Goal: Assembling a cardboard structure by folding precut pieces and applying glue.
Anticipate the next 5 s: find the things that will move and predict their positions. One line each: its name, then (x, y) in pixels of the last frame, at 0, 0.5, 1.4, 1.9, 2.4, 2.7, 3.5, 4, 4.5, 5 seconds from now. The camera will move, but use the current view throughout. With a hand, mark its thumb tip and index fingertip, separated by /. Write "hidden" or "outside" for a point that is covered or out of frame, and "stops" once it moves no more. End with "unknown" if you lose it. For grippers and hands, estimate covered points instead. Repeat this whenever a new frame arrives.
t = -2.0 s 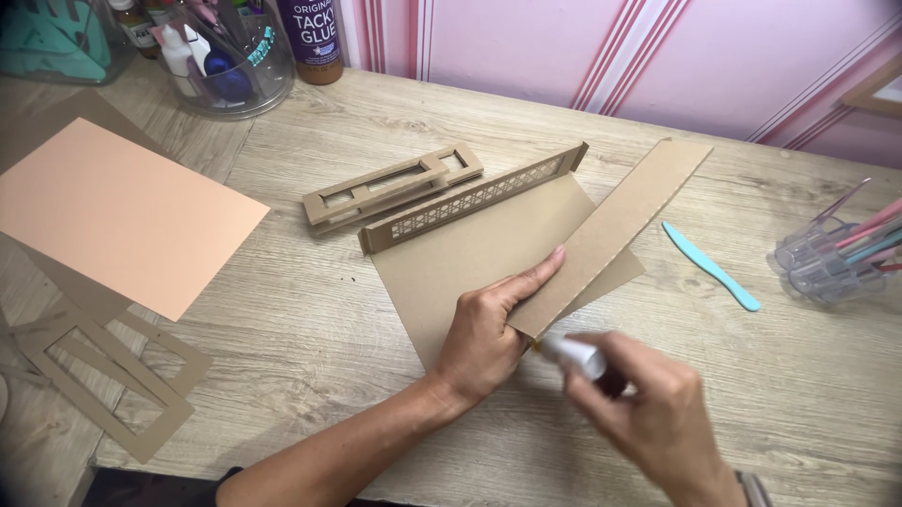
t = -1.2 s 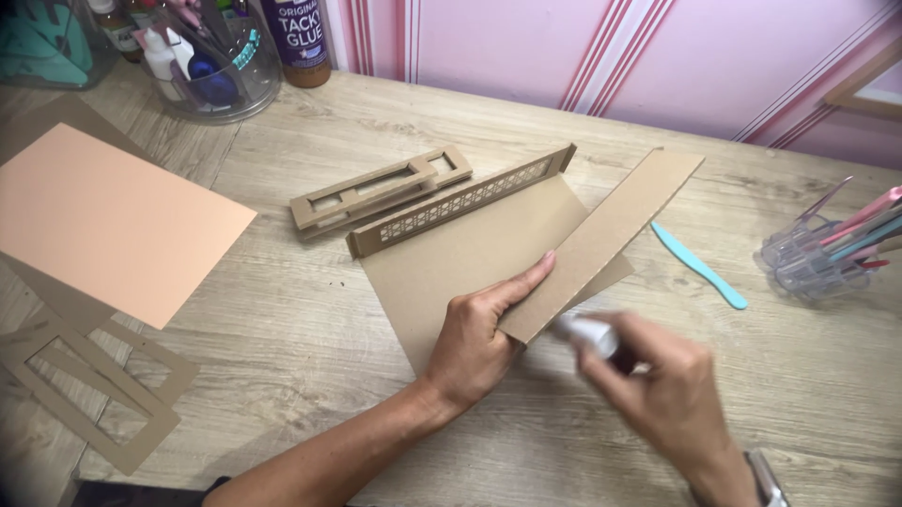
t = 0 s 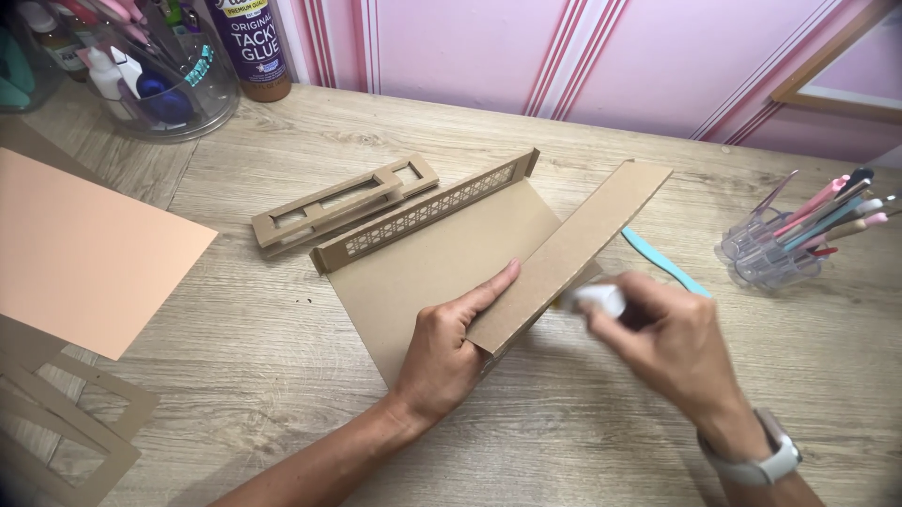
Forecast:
small white glue bottle with yellow tip: (595, 300) (621, 271) (714, 213) (661, 211) (665, 312) (587, 342) (585, 326) (585, 325) (600, 297) (619, 268)
long plain folded cardboard piece: (571, 261) (574, 264) (574, 299) (531, 338) (503, 357) (488, 363) stops
left hand: (508, 319)/(514, 264) (500, 322)/(516, 267) (472, 386)/(513, 306) (509, 345)/(515, 230) (522, 350)/(529, 270) (502, 338)/(519, 267) (503, 344)/(522, 271) (506, 349)/(525, 275) (506, 350)/(529, 277) (509, 353)/(532, 279)
right hand: (580, 311)/(591, 306) (606, 278)/(614, 280) (647, 250)/(722, 195) (608, 280)/(666, 186) (645, 329)/(652, 298) (568, 354)/(573, 341) (570, 341)/(573, 320) (576, 339)/(571, 319) (590, 305)/(584, 297) (609, 273)/(613, 258)

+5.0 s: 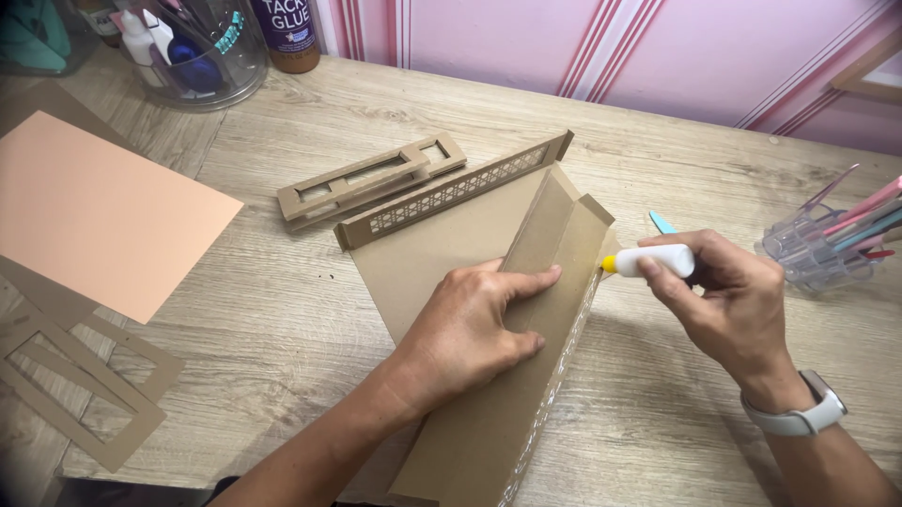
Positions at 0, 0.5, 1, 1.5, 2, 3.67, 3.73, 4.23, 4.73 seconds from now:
small white glue bottle with yellow tip: (653, 261) (650, 259) (662, 237) (668, 232) (899, 240) hidden hidden (820, 259) (820, 259)
long plain folded cardboard piece: (513, 349) (513, 353) (514, 355) (513, 358) (516, 349) (746, 213) (730, 218) (618, 251) (562, 268)
large cardboard panel with lattice flap: (458, 242) (458, 242) (458, 242) (458, 242) (458, 242) (549, 336) (559, 345) (504, 382) (531, 390)
left hand: (531, 341)/(559, 267) (535, 345)/(562, 273) (534, 348)/(564, 277) (535, 348)/(565, 278) (548, 349)/(558, 269) (472, 314)/(497, 327) (486, 351)/(507, 366) (514, 471)/(515, 464) unknown
right hand: (641, 265)/(647, 249) (638, 262)/(637, 248) (650, 242)/(657, 231) (656, 230)/(663, 226) (876, 227)/outside (791, 264)/(796, 228) (775, 264)/(777, 234) (687, 260)/(673, 249) (625, 255)/(614, 235)

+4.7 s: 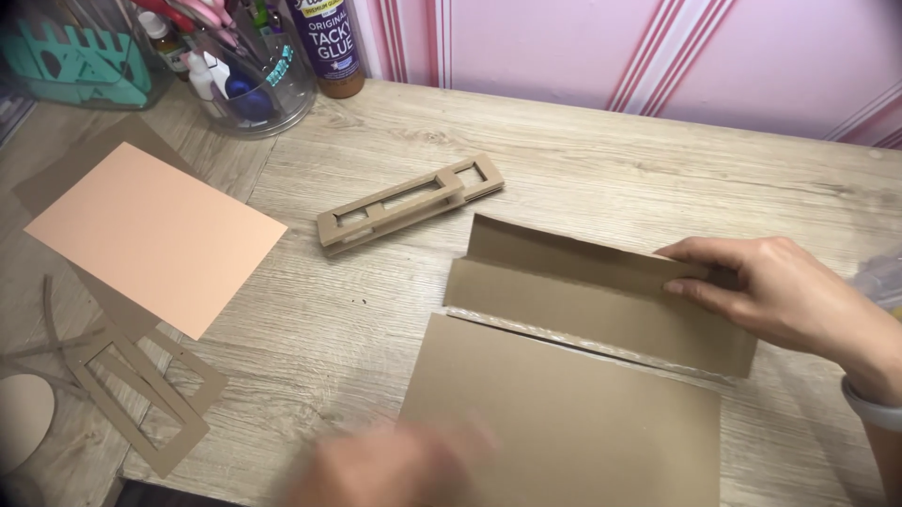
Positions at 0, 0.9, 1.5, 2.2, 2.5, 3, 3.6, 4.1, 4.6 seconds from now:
long plain folded cardboard piece: (603, 300) (593, 308) (589, 316) (564, 309) (561, 312) (558, 315) (588, 359) (592, 364) (591, 366)
large cardboard panel with lattice flap: (564, 430) (562, 419) (538, 420) (539, 432) (542, 438) (547, 440) (552, 416) stops
right hand: (676, 290)/(664, 266) (682, 301)/(664, 294) (691, 318)/(674, 293) (664, 300)/(652, 292) (665, 307)/(651, 296) (666, 312)/(649, 298) (701, 349)/(675, 327) (713, 358)/(685, 335) (717, 359)/(687, 335)

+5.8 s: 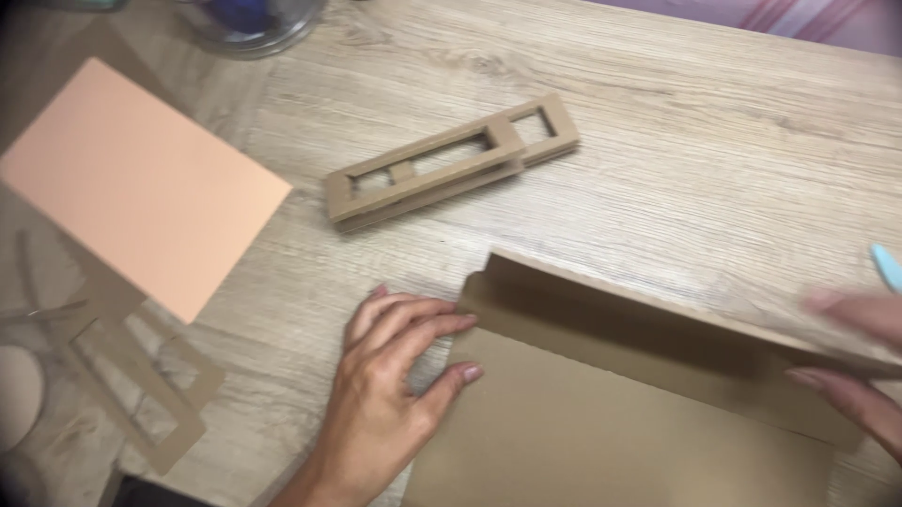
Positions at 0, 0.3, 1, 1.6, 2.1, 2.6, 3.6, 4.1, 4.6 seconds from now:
long plain folded cardboard piece: (655, 352) (650, 349) (628, 337) (624, 336) (628, 335) (630, 334) (654, 329) (659, 330) (651, 337)
large cardboard panel with lattice flap: (606, 453) (617, 453) (613, 442) (612, 440) (614, 437) (612, 437) (600, 422) (605, 421) (651, 439)
left hand: (481, 370)/(472, 321) (475, 367)/(469, 331) (457, 361)/(449, 317) (455, 363)/(445, 318) (454, 361)/(446, 316) (455, 360)/(447, 316) (482, 366)/(453, 321) (481, 367)/(470, 330) (579, 444)/(627, 425)

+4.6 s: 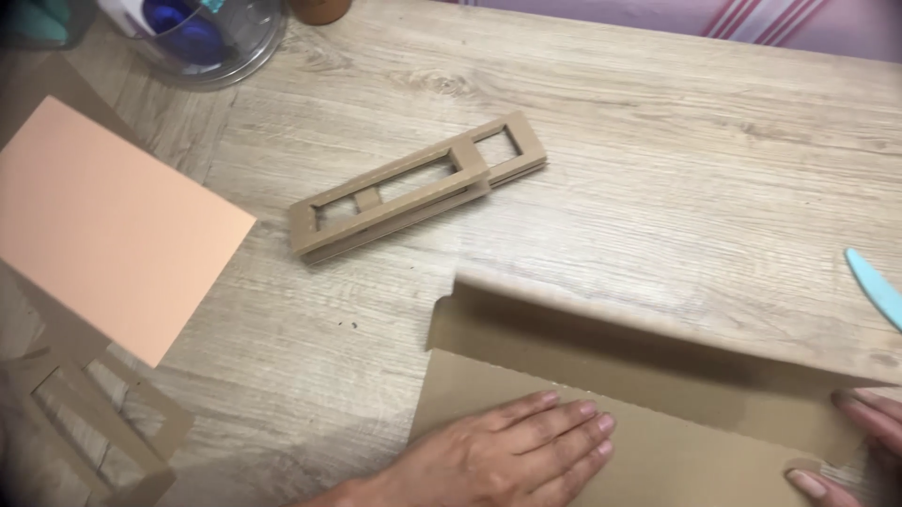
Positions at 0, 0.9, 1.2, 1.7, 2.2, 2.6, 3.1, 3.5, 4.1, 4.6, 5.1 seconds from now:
long plain folded cardboard piece: (622, 361) (613, 370) (613, 370) (638, 351) (599, 323) (613, 333) (613, 333) (613, 333) (613, 333) (613, 333) (639, 335)
large cardboard panel with lattice flap: (627, 468) (627, 468) (627, 468) outside outside (690, 466) stops
turquoise plastic bone folder: outside outside outside outside outside (551, 427) (708, 361) (755, 336) (783, 316) (589, 469) outside
left hand: (556, 475)/(604, 452) (550, 481)/(596, 443) outside/(537, 425) (427, 449)/(492, 421) outside/(529, 468) outside/(539, 493) outside/(534, 502) outside/(537, 493) (528, 498)/(544, 472) outside/(446, 450) (465, 465)/(464, 373)

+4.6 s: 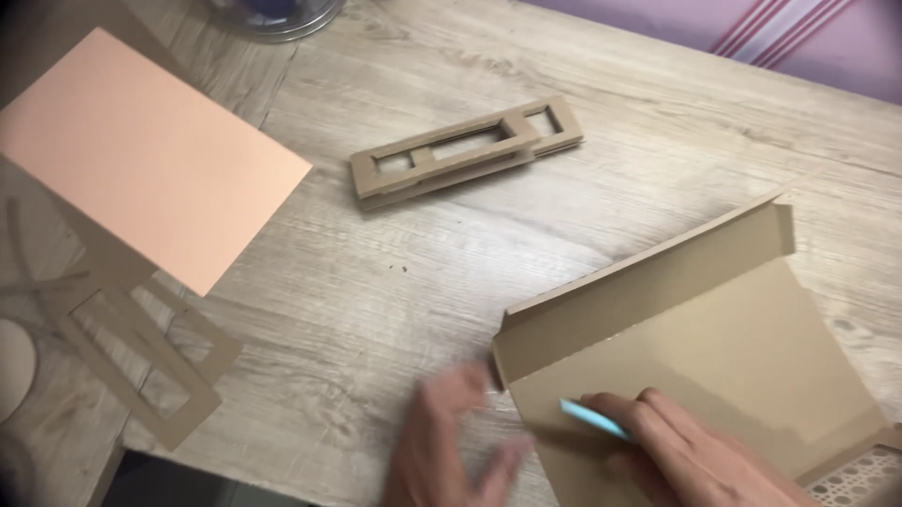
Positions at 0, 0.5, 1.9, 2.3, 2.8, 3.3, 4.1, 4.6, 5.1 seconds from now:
long plain folded cardboard piece: (645, 290) (665, 295) (645, 284) (621, 294) (645, 337) (596, 291) (650, 332) (667, 319) (613, 286)
large cardboard panel with lattice flap: (705, 394) (705, 394) (715, 411) (706, 404) (715, 417) (677, 388) (690, 427) (701, 417) (678, 404)
turquoise plastic bone folder: (603, 422) (595, 475) (642, 424) (642, 426) (656, 410) (653, 388) (661, 377) (664, 370) (676, 346)
left hand: (533, 441)/(487, 393) (507, 405)/(515, 320) (508, 428)/(537, 306) (564, 300)/(600, 274) (579, 292)/(622, 243) (735, 174)/(677, 186) (625, 267)/(611, 250) (535, 380)/(549, 294) (614, 221)/(617, 206)
right hand: (611, 473)/(581, 405) (591, 497)/(550, 392) (625, 462)/(631, 351) (619, 449)/(636, 333) (607, 445)/(639, 366) (609, 458)/(673, 283) (613, 459)/(652, 320) (617, 452)/(670, 329) (642, 388)/(691, 269)

